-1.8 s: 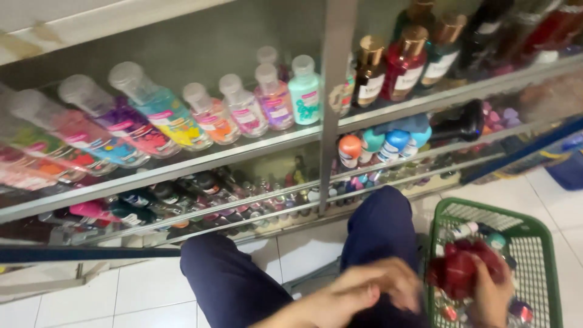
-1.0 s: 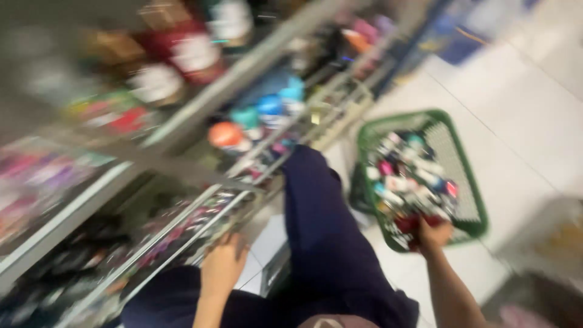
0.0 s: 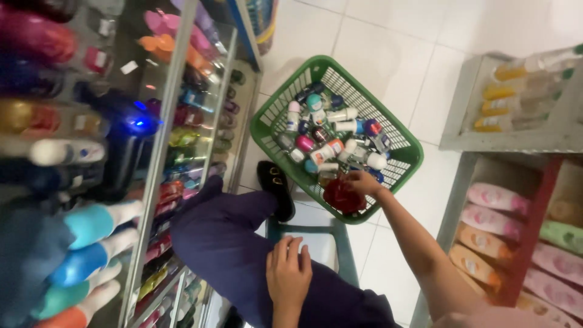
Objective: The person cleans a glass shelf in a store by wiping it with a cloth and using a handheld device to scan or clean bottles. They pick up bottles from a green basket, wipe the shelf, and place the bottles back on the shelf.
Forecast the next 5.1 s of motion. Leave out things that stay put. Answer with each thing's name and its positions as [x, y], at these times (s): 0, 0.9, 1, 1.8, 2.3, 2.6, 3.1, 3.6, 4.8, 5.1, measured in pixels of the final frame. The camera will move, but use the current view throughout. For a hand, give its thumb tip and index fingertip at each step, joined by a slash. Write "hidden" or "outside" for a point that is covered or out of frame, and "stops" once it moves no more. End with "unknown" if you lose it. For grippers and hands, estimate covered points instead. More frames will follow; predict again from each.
blue-grey cloth: [27, 255] [27, 255] [27, 255] [27, 255] [27, 255] [27, 255] [27, 255] [27, 255] [107, 152] [110, 137]
white roll-on deodorant with blue cap: [349, 127] [349, 127] [349, 127] [349, 127] [349, 127] [349, 127] [352, 127] [327, 177] [282, 304] [281, 300]
small bottle with navy cap: hidden [342, 163] [339, 159] [328, 153] [328, 153] [328, 153] [328, 153] hidden hidden hidden
white roll-on deodorant with teal cap: [316, 108] [316, 108] [316, 108] [316, 108] [303, 115] [304, 129] [310, 132] [310, 132] hidden hidden
left hand: [306, 248]/[301, 240] [303, 245]/[298, 239] [303, 245]/[298, 239] [310, 246]/[306, 240] [315, 262]/[311, 253] [317, 266]/[313, 258] [316, 264]/[312, 255] [308, 262]/[300, 249] [85, 183]/[71, 192] [61, 162]/[65, 164]
right hand: [345, 185]/[344, 181] [336, 171]/[347, 167] [338, 168]/[348, 162] [338, 149]/[348, 128] [295, 125]/[292, 114] [305, 147]/[297, 131] [334, 136]/[337, 130] [336, 190]/[324, 173] [282, 314]/[261, 275] [279, 310]/[258, 267]

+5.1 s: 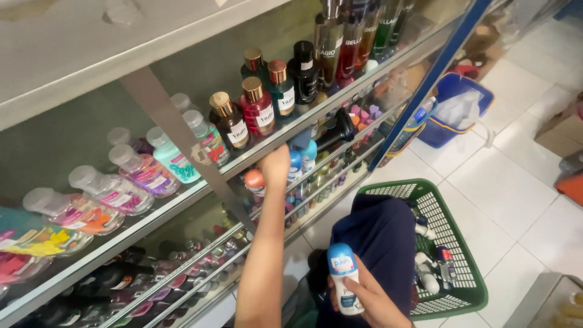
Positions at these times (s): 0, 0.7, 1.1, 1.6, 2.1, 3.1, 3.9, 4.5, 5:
blue-grey cloth: [299, 141] [306, 148] [317, 273] [255, 294] [250, 323] [263, 311] [224, 310] [288, 300] [278, 298]
white roll-on deodorant with blue cap: [344, 278] [323, 238] [325, 293] [322, 309] [278, 277] [261, 276] [251, 290] [306, 241] [308, 254]
left hand: [281, 136]/[275, 139] [295, 163]/[291, 156] [324, 286]/[312, 248] [277, 303]/[248, 281] [267, 327]/[248, 308] [281, 310]/[268, 301] [262, 302]/[228, 275] [299, 309]/[291, 286] [288, 299]/[289, 288]
right hand: [344, 279]/[337, 251] [333, 238]/[326, 221] [324, 309]/[320, 274] [334, 285]/[323, 267] [304, 268]/[297, 249] [287, 299]/[282, 279] [283, 273]/[265, 272] [351, 238]/[304, 235] [289, 273]/[295, 257]

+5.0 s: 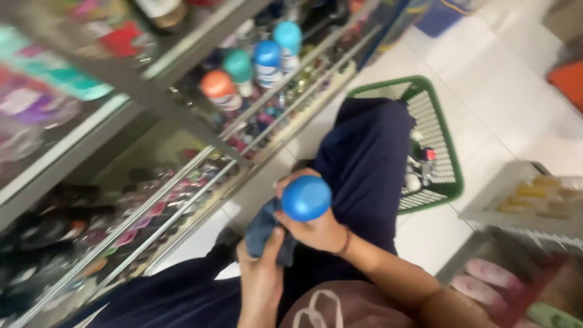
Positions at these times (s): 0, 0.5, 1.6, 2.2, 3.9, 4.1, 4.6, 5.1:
red checked cloth: hidden [421, 183] [391, 179] [441, 123] [353, 160] [330, 186] [287, 222] [258, 239]
blue-grey cloth: [269, 232] [288, 242] [273, 209] [234, 194] [266, 48] stops
white roll-on deodorant with blue cap: [305, 200] [359, 167] [391, 192] [465, 150] [407, 186] [378, 185] [363, 189] [341, 194]
left hand: [280, 232]/[280, 220] [287, 238]/[288, 216] [274, 213]/[267, 206] [236, 202]/[217, 191] [305, 131]/[294, 86] [341, 200]/[327, 139] [298, 231]/[278, 209] [241, 230]/[248, 261]
right hand: [278, 208]/[285, 190] [346, 181]/[352, 169] [387, 202]/[391, 189] [441, 161]/[443, 160] [384, 208]/[386, 181] [364, 216]/[356, 185] [288, 251]/[271, 238] unknown

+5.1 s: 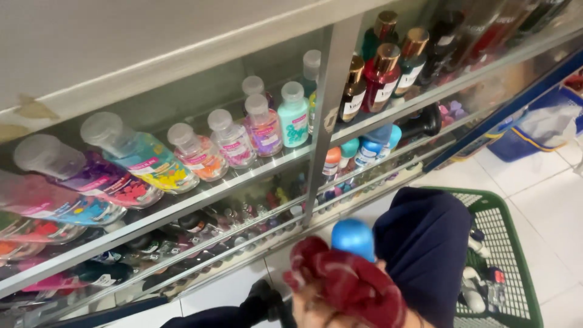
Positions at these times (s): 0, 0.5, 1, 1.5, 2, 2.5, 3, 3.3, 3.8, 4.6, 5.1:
red checked cloth: [351, 282] [345, 303] [335, 298] [366, 310] [316, 247] outside [423, 275] [430, 277] [404, 266] stops
white roll-on deodorant with blue cap: [416, 270] [398, 265] [401, 288] [356, 246] [341, 284] [391, 252] [515, 258] [475, 281] [424, 271] [426, 260] [443, 228]
black barcode scanner: [422, 122] [422, 122] [422, 122] [422, 122] [422, 122] [422, 122] [422, 122] [422, 122] [433, 128] [453, 182] [417, 303]
left hand: [339, 270]/[340, 299] [352, 299]/[329, 289] [342, 293]/[338, 274] [382, 312]/[332, 288] [319, 258]/[320, 227] outside/[381, 294] [415, 284]/[416, 260] [420, 321]/[435, 280] [418, 162]/[422, 137] [451, 196]/[447, 187] outside/[387, 300]

